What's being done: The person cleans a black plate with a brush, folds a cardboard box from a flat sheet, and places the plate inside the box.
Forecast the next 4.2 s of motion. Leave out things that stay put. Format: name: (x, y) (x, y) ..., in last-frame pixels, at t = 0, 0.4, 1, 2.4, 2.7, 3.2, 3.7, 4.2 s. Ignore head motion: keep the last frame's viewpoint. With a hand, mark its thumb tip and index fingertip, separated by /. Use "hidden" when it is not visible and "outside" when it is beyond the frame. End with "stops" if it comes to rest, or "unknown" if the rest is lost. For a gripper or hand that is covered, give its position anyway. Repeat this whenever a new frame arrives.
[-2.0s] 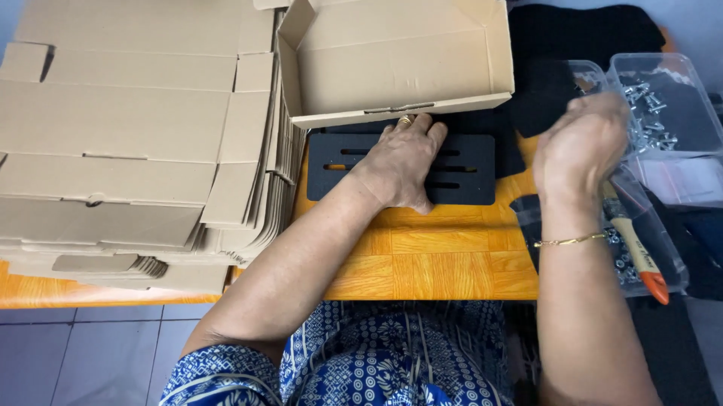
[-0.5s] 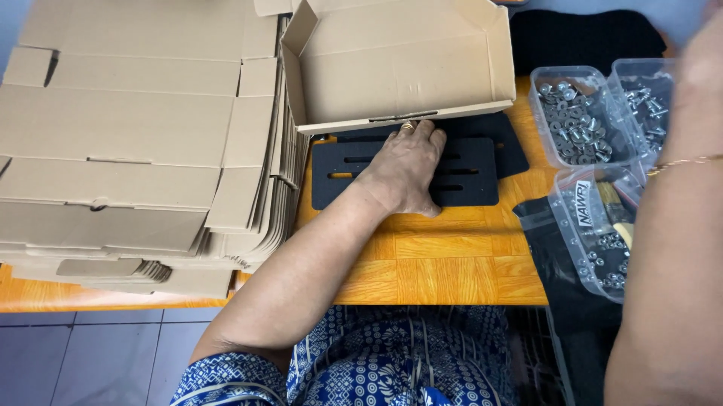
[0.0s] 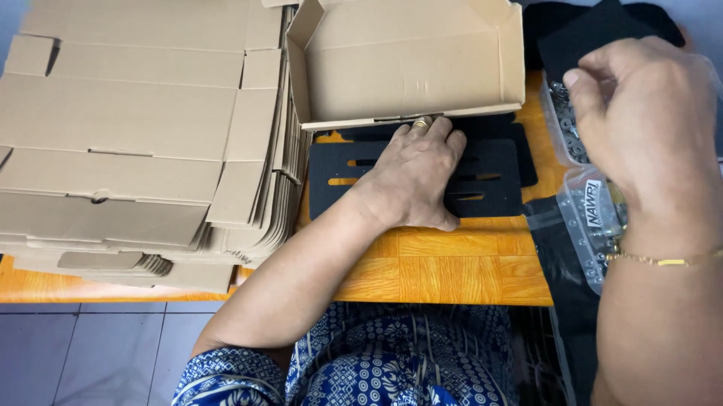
black slotted plate with N cutout: (416, 180) (433, 226) (437, 239) stops
black slotted plate with N cutout: (463, 129) (463, 129) (463, 129) (456, 175) (456, 175) (446, 166) (451, 154) (395, 139)
open cardboard box: (407, 62) (407, 62) (407, 62) (407, 62) (418, 128) (408, 109) (409, 95) (416, 89)
left hand: (451, 231)/(456, 152) (470, 282)/(471, 216) (472, 298)/(475, 207) (393, 175)/(355, 155) (390, 167)/(354, 153) (381, 155)/(345, 134) (380, 151)/(336, 110) (389, 134)/(343, 103)
right hand: (575, 71)/(585, 67) (590, 192)/(604, 171) (606, 268)/(614, 248) (495, 189)/(532, 169) (491, 184)/(532, 162) (505, 169)/(543, 138) (521, 142)/(542, 118) (523, 96)/(510, 89)

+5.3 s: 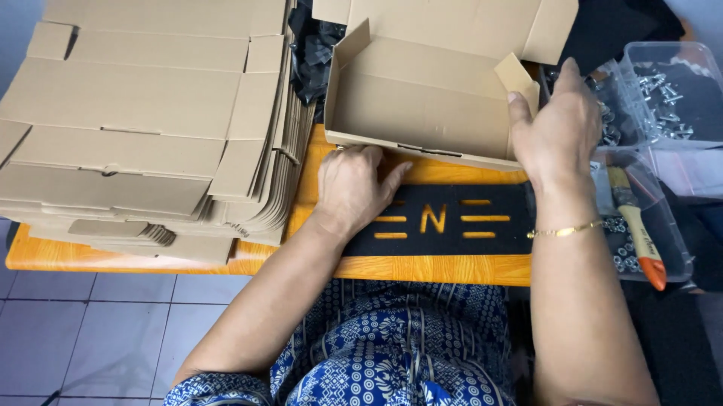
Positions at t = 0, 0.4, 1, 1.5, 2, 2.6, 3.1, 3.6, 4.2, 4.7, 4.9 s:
open cardboard box: (432, 92) (430, 98) (424, 106) stops
paintbrush with orange-tipped handle: (635, 227) (635, 227) (682, 215) (520, 224) (538, 225) (424, 221) (469, 223) (440, 213) (391, 244) (418, 244) (559, 221)
left hand: (407, 166)/(374, 173) (408, 176)/(385, 175) (406, 281)/(406, 185) (400, 269)/(399, 181) (400, 267)/(400, 182) (399, 268)/(393, 174) (404, 268)/(391, 159) (401, 265)/(392, 161) (406, 264)/(392, 161) (401, 265)/(393, 165) (400, 266)/(393, 182)
right hand: (517, 97)/(567, 68) (647, 222)/(661, 216) (677, 237)/(687, 215) (595, 218)/(598, 211) (590, 216)/(593, 208) (461, 236)/(455, 220) (502, 238)/(495, 223) (473, 223)/(467, 207) (430, 248)/(417, 230) (461, 245)/(451, 230) (614, 209)/(607, 210)

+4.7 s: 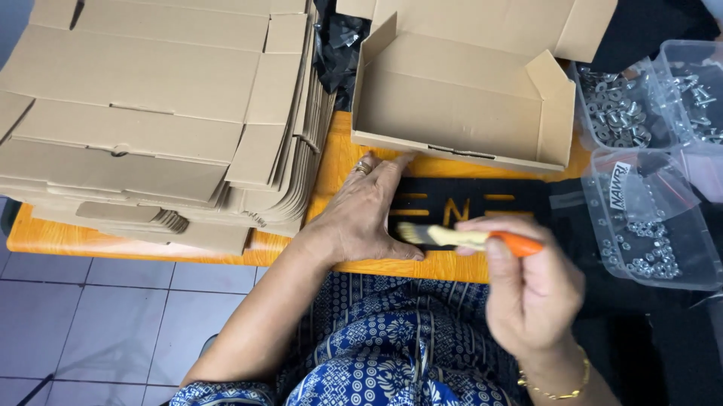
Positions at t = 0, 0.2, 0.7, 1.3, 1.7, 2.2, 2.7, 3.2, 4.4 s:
black slotted plate with N cutout: (455, 213) (457, 214) (455, 212) (457, 208) (456, 211) (457, 205) (455, 199) stops
paintbrush with orange-tipped handle: (468, 239) (612, 220) (629, 229) (577, 201) (486, 213) (466, 217) (492, 236) (504, 246) (444, 214)
left hand: (420, 260)/(416, 155) (419, 261)/(415, 173) (418, 259)/(414, 181) (420, 258)/(414, 173) (421, 258)/(412, 150) (422, 254)/(413, 160) (421, 237)/(412, 165) (421, 235)/(411, 160) (423, 237)/(408, 155)
right hand: (497, 242)/(484, 225) (654, 210)/(645, 210) (662, 223)/(655, 221) (588, 212)/(589, 201) (517, 222)/(509, 207) (502, 226)/(494, 207) (522, 255)/(518, 234) (528, 266)/(527, 246) (462, 236)/(459, 213)

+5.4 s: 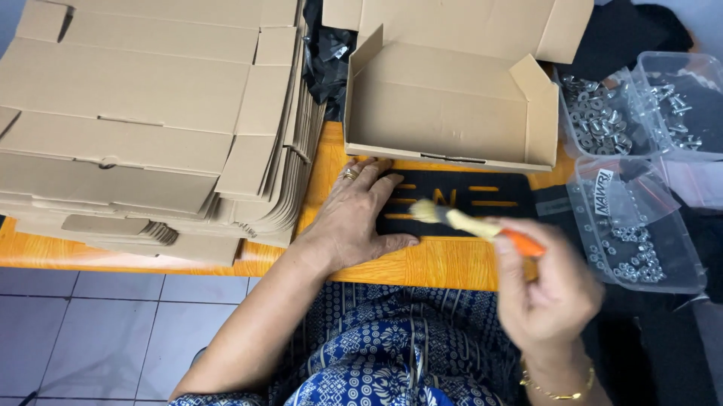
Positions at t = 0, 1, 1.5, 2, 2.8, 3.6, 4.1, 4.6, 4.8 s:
black slotted plate with N cutout: (445, 202) (455, 213) (454, 210) (451, 209) (454, 206) (453, 202) (452, 204) (459, 228) (459, 222)
paintbrush with orange-tipped handle: (477, 227) (611, 305) (612, 258) (451, 244) (485, 205) (517, 242) (543, 225) outside (675, 235)
left hand: (416, 243)/(400, 174) (414, 237)/(400, 203) (415, 251)/(408, 199) (412, 252)/(403, 158) (413, 249)/(401, 161) (410, 247)/(397, 167) (407, 252)/(399, 174) (405, 265)/(412, 184) (404, 262)/(410, 181)
right hand: (510, 238)/(511, 222) (661, 325)/(637, 293) (645, 280)/(639, 260) (490, 256)/(481, 239) (486, 221)/(487, 205) (553, 247)/(558, 230) (584, 232)/(592, 219) outside outside

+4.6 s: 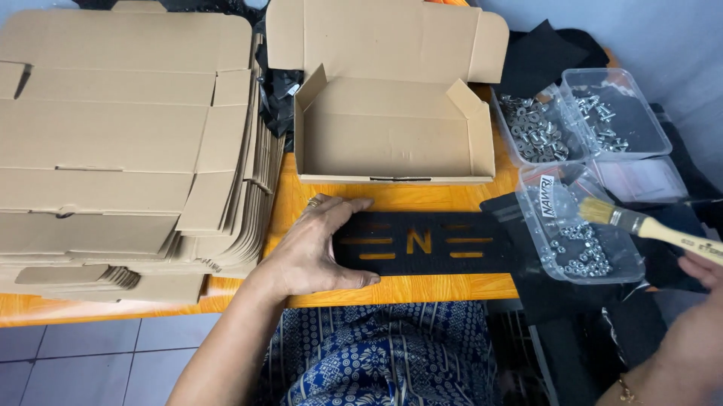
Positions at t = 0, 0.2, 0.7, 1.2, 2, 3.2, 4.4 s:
black slotted plate with N cutout: (419, 242) (418, 237) (411, 218) (418, 225) (393, 124) (406, 152) (396, 153)
paintbrush with orange-tipped handle: (667, 233) (620, 229) (608, 231) stops
left hand: (372, 283)/(372, 205) (371, 280)/(371, 203) (365, 265)/(360, 196) (363, 274)/(366, 205) (341, 170)/(352, 85) (416, 191)/(368, 152) (357, 190)/(353, 145)
right hand: outside/(710, 248) (665, 239)/(670, 247) (533, 233)/(535, 226) (518, 231)/(520, 205) (470, 140)/(484, 120) (453, 155)/(468, 171) (467, 135)/(470, 125)

